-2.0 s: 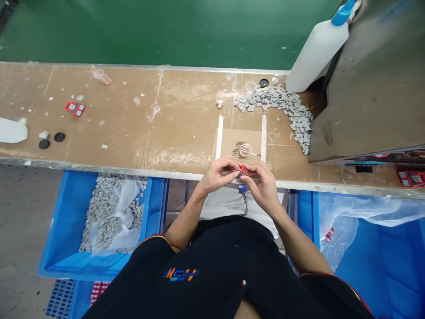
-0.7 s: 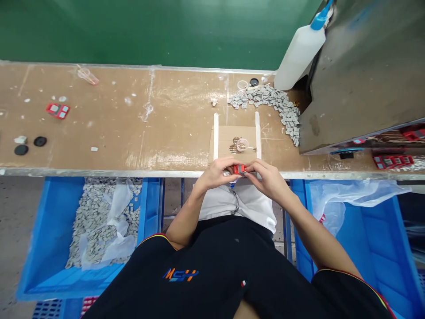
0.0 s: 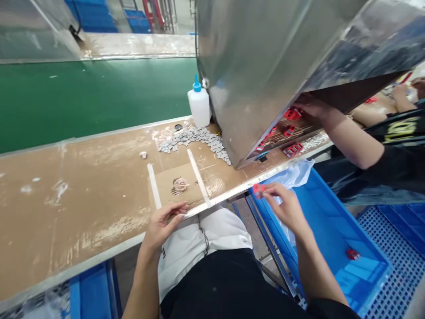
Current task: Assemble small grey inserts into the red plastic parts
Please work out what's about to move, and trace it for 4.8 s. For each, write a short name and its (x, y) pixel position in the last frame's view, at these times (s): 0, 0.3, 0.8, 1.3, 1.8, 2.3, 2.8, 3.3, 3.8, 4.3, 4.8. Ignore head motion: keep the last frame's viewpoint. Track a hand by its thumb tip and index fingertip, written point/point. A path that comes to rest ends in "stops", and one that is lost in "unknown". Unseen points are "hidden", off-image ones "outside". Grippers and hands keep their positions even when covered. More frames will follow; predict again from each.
red plastic toy shell: (258, 190) (292, 152) hidden hidden hidden hidden hidden hidden hidden hidden hidden
red plastic toy shell: hidden hidden hidden hidden (205, 217) (180, 205) (184, 204) (185, 204) (186, 204) (179, 203) (178, 205)
thin wooden glue stick: (184, 185) (184, 185) (184, 185) (184, 185) (184, 185) (182, 183) (184, 182) (189, 194) (187, 197) (188, 184) (187, 182)
left hand: (184, 214)/(186, 204) (186, 210)/(185, 205) (183, 203)/(180, 202) (186, 208)/(189, 205) (206, 220)/(209, 208) (184, 209)/(182, 201) (187, 206)/(186, 200) (188, 206)/(186, 202) (188, 208)/(186, 203) (184, 208)/(181, 199) (182, 208)/(180, 201)
right hand: (262, 191)/(261, 194) (286, 153)/(287, 157) unknown

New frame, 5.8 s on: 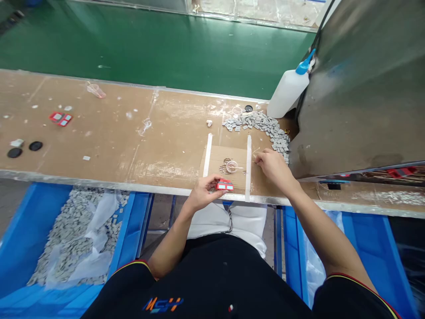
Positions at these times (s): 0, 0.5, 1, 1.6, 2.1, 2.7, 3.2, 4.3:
small grey insert: hidden (248, 159) (237, 186) (229, 187) hidden hidden hidden hidden
left hand: (228, 192)/(227, 184) (227, 192)/(228, 183) (227, 195)/(229, 184) (228, 196)/(230, 188) (226, 196)/(229, 191) (226, 195)/(229, 187) (226, 194)/(226, 194) (228, 198)/(229, 190)
right hand: (260, 162)/(256, 167) (250, 161)/(246, 161) (239, 184)/(238, 185) (232, 187)/(230, 191) (231, 192)/(226, 194) (228, 195)/(229, 181) (226, 195)/(224, 187) (229, 194)/(230, 198)

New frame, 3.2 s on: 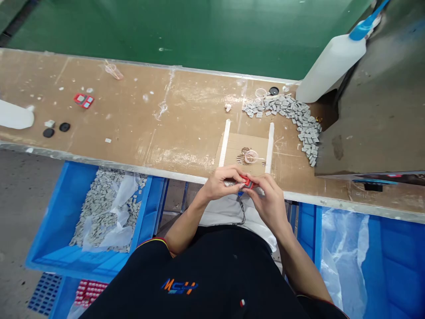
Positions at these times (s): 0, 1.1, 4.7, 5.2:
left hand: (245, 186)/(244, 186) (246, 190)/(248, 181) (254, 193)/(250, 185) (273, 214)/(273, 198)
right hand: (244, 187)/(243, 178) (247, 186)/(248, 190) outside (277, 222)/(281, 206)

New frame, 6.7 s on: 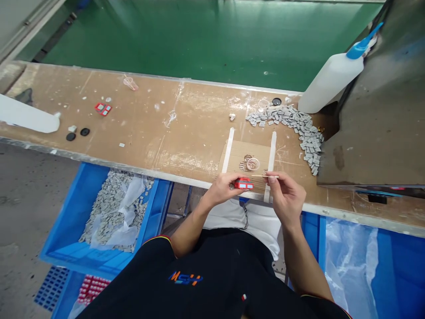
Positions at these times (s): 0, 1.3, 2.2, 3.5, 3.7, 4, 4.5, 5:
red plastic toy shell: (244, 184) (242, 183) (242, 184) (240, 193) (240, 193) (239, 189) (256, 199) (256, 198)
thin wooden glue stick: (260, 175) (260, 164) (259, 168) stops
left hand: (247, 189)/(249, 181) (245, 189)/(249, 174) (245, 192)/(247, 177) (244, 199)/(247, 189) (244, 197)/(246, 189) (245, 195)/(245, 188) (253, 204)/(251, 203) (256, 207)/(258, 192)
right hand: (269, 176)/(264, 175) (267, 165)/(261, 166) (300, 144)/(292, 144) (248, 189)/(247, 192) (248, 190)/(246, 196) (246, 195)/(242, 190) (251, 205)/(253, 191) (261, 205)/(260, 196)

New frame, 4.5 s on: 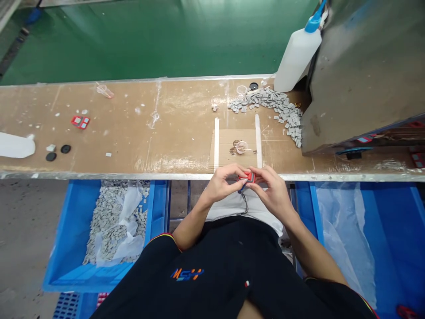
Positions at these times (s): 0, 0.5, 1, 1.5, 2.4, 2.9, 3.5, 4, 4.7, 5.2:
red plastic toy shell: (249, 176) (249, 176) (250, 181) (259, 193) hidden hidden hidden hidden hidden hidden
red plastic toy shell: hidden hidden hidden hidden hidden hidden (410, 149) (255, 179) (235, 166) (236, 168)
left hand: (247, 181)/(246, 181) (251, 183)/(250, 171) (251, 187)/(257, 179) (261, 200)/(268, 192) (245, 189)/(248, 181) (239, 187)/(242, 179) (257, 196)/(262, 192) (257, 188)/(263, 171) (237, 171)/(240, 162) (235, 172)/(240, 164)
right hand: (246, 183)/(246, 170) (254, 180)/(253, 173) (255, 185)/(257, 190) (265, 195)/(266, 203) (410, 119)/(423, 106) unknown

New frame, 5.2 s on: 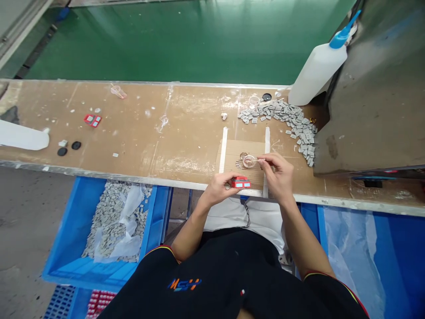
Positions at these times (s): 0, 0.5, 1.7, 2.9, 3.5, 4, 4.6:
red plastic toy shell: (240, 183) (242, 183) (240, 183) (239, 188) (246, 192) (255, 201) (252, 198)
thin wooden glue stick: (256, 160) (251, 177) (255, 164) stops
left hand: (240, 187)/(245, 179) (240, 187)/(245, 179) (239, 187)/(245, 179) (238, 189)/(242, 185) (249, 200)/(249, 196) (251, 204)/(249, 207) (257, 206)/(257, 194)
right hand: (259, 158)/(255, 159) (257, 178)/(253, 177) (283, 145)/(279, 140) (246, 182)/(246, 190) (249, 198)/(249, 188) (256, 205)/(252, 196) (259, 202)/(257, 201)

